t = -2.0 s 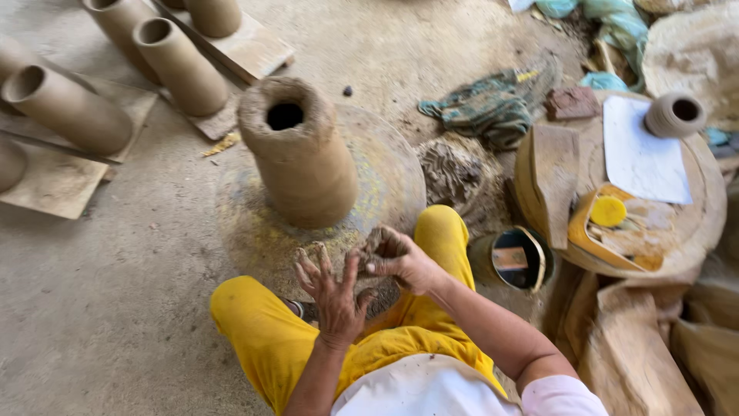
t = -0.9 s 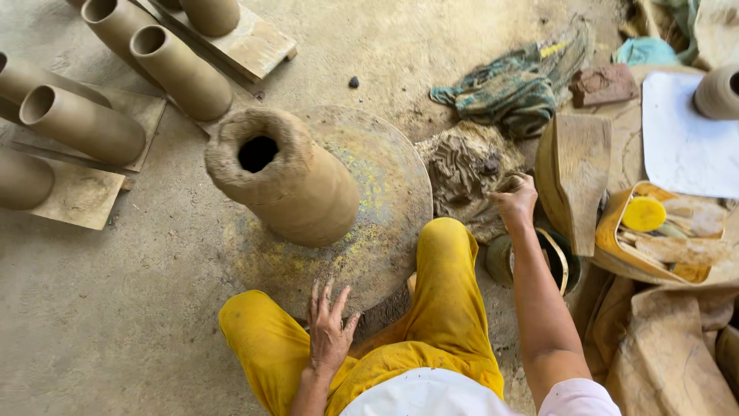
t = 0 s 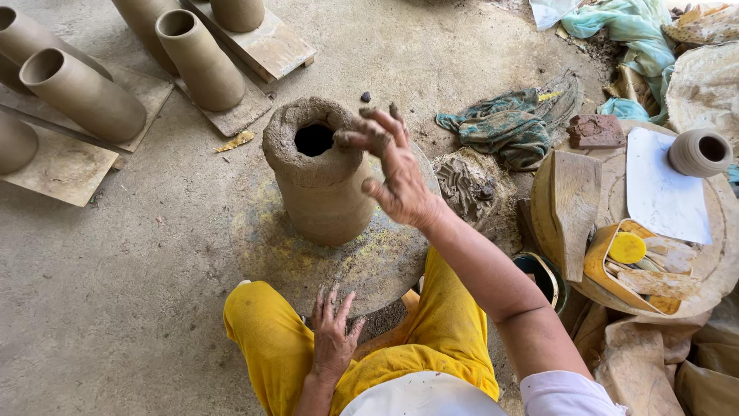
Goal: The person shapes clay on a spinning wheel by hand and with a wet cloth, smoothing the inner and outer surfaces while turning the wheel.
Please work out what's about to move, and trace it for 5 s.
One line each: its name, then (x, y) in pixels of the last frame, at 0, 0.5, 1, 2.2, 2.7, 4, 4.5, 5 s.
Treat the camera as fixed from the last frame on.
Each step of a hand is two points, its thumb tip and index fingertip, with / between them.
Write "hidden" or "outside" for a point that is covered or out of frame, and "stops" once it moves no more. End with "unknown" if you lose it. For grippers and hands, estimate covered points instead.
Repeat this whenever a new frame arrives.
tall hollow clay cylinder: (321, 173) (321, 173) (321, 173) (321, 173) (322, 194) (336, 186) (327, 182) (328, 188)
left hand: (362, 322)/(352, 293) (354, 317)/(343, 290) (358, 317)/(350, 291) (285, 274)/(235, 264) (272, 270)/(240, 290) (273, 253)/(263, 254) (345, 302)/(346, 298) (409, 322)/(405, 319)
right hand: (360, 187)/(354, 119) (519, 192)/(524, 187) (486, 243)/(491, 240) (529, 253)/(525, 241) (312, 201)/(287, 159) (330, 117)/(325, 79) (316, 116)/(296, 69) (310, 120)/(302, 83)

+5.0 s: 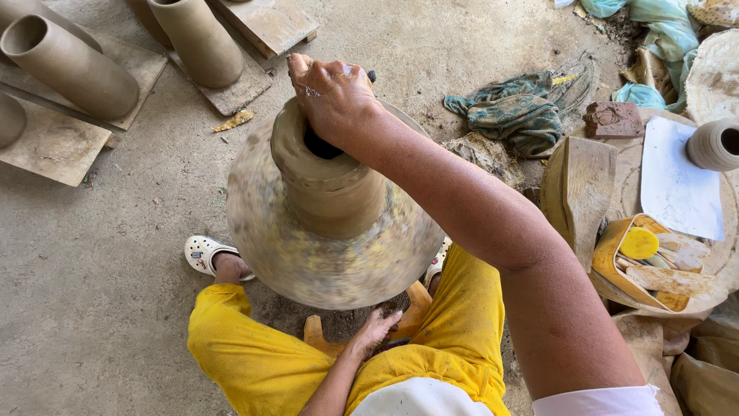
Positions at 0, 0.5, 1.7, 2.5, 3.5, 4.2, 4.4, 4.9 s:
left hand: (404, 311)/(399, 308) (341, 278)/(342, 287) (404, 313)/(396, 305) (341, 269)/(343, 270) (317, 221)/(255, 161) (383, 253)/(314, 222) (339, 224)/(260, 191) (371, 242)/(301, 202)
right hand: (314, 99)/(306, 59) (326, 101)/(323, 75) (321, 98)/(319, 62) (330, 97)/(325, 64) (329, 101)/(322, 59) (338, 107)/(327, 53) (342, 107)/(334, 62) (347, 103)/(337, 55)

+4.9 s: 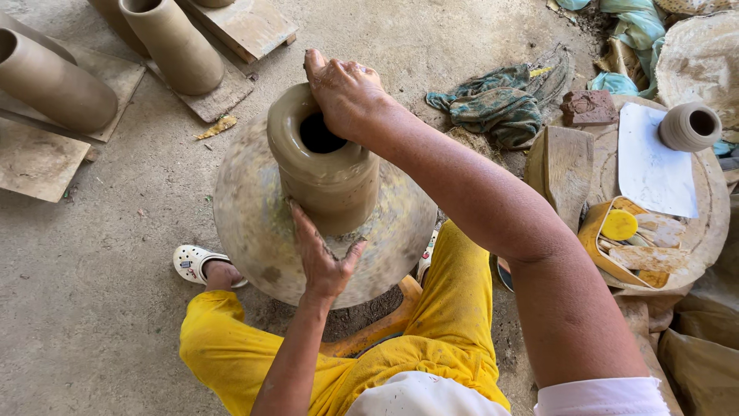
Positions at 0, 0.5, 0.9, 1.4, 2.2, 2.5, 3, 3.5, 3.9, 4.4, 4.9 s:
round pottery wheel: (326, 206) (322, 209) (322, 210) (323, 215) (319, 218) (316, 218) (320, 208) stops
left hand: (362, 240)/(290, 204) (377, 223)/(298, 205) (330, 220)/(256, 154) (366, 228)/(281, 193) (424, 264)/(356, 206) (417, 270)/(387, 215) (267, 254)/(220, 279) (261, 267)/(239, 294) (241, 254)/(226, 277) (403, 310)/(391, 299) (401, 311)/(385, 293)
right hand: (332, 103)/(320, 56) (332, 98)/(323, 58) (322, 96)/(312, 54) (321, 100)/(312, 60) (327, 104)/(314, 56) (330, 106)/(316, 59) (328, 98)/(315, 49) (333, 98)/(319, 37) (336, 96)/(318, 39) (320, 99)/(303, 37) (322, 106)/(305, 50)

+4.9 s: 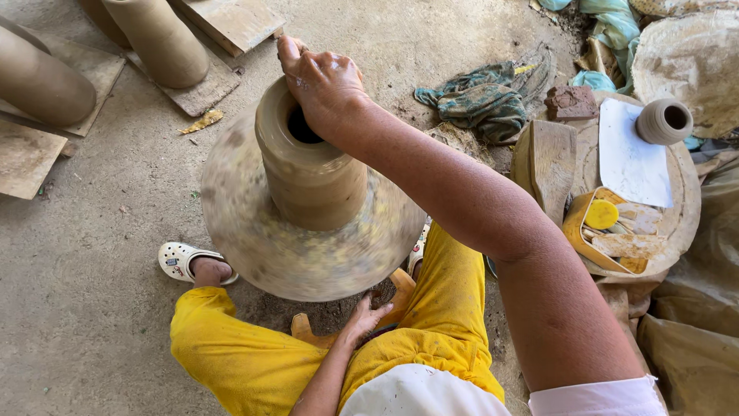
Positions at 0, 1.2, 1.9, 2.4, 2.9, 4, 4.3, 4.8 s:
tall hollow clay cylinder: (313, 158) (304, 153) (313, 156) (313, 148) (307, 147) (312, 141) (315, 190) (315, 190)
left hand: (394, 304)/(378, 288) (392, 302)/(385, 295) (390, 307)/(379, 295) (388, 309)/(378, 298) (389, 310)/(376, 295) (383, 313)/(373, 299) (377, 322)/(366, 306) (360, 340)/(348, 330)
right hand: (314, 96)/(297, 39) (305, 88)/(287, 27) (313, 93)/(292, 42) (319, 78)/(300, 33) (315, 86)/(297, 35) (301, 106)/(326, 22) (467, 84)/(476, 108) (467, 258)/(466, 250)

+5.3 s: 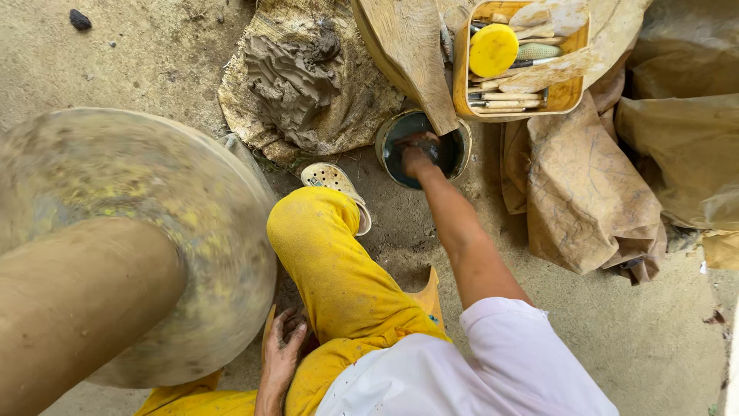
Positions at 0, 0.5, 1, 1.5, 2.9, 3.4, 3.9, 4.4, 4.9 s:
small dark water bucket: (424, 149) (413, 153) (423, 170) (428, 178) stops
wet red cloth: hidden hidden hidden hidden (422, 185) (440, 181) (449, 178) (459, 177) (460, 161)
left hand: (302, 323)/(291, 313) (295, 332)/(284, 318) (288, 332)/(273, 321) (278, 339)/(266, 326) (281, 329)/(267, 308) (326, 295)/(318, 271) (443, 175)/(448, 163) (453, 185)/(457, 151) (455, 150)/(450, 141)
right hand: (402, 161)/(399, 153) (398, 204)/(402, 186) (410, 205)/(408, 206) (389, 179)/(398, 168) (437, 187)/(428, 170) (447, 179)/(444, 164) (448, 196)/(458, 163) (453, 172)/(452, 167) (481, 169)/(480, 167)

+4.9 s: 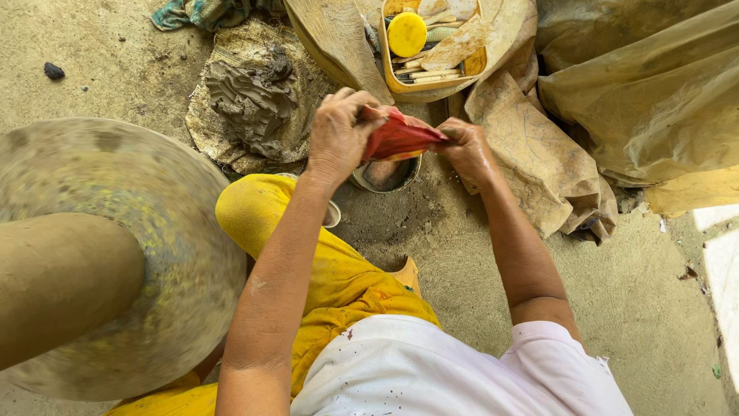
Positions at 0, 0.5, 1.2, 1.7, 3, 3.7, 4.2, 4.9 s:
wet red cloth: (400, 134) (409, 127) (417, 127) (416, 131) (436, 111) (424, 113) (421, 122) (426, 123)
left hand: (383, 119)/(377, 112) (364, 120)/(363, 107) (348, 125)/(351, 113) (347, 119)/(348, 93) (371, 183)/(396, 171) (374, 126)/(365, 116) (363, 132)/(379, 114) (394, 128)/(381, 123)
right hand: (428, 143)/(426, 142) (461, 119)/(462, 109) (497, 105)/(500, 100) (501, 121)/(509, 111) (493, 49)/(479, 63) (490, 87)/(477, 89) (477, 99)/(467, 98) (473, 103)/(463, 102)

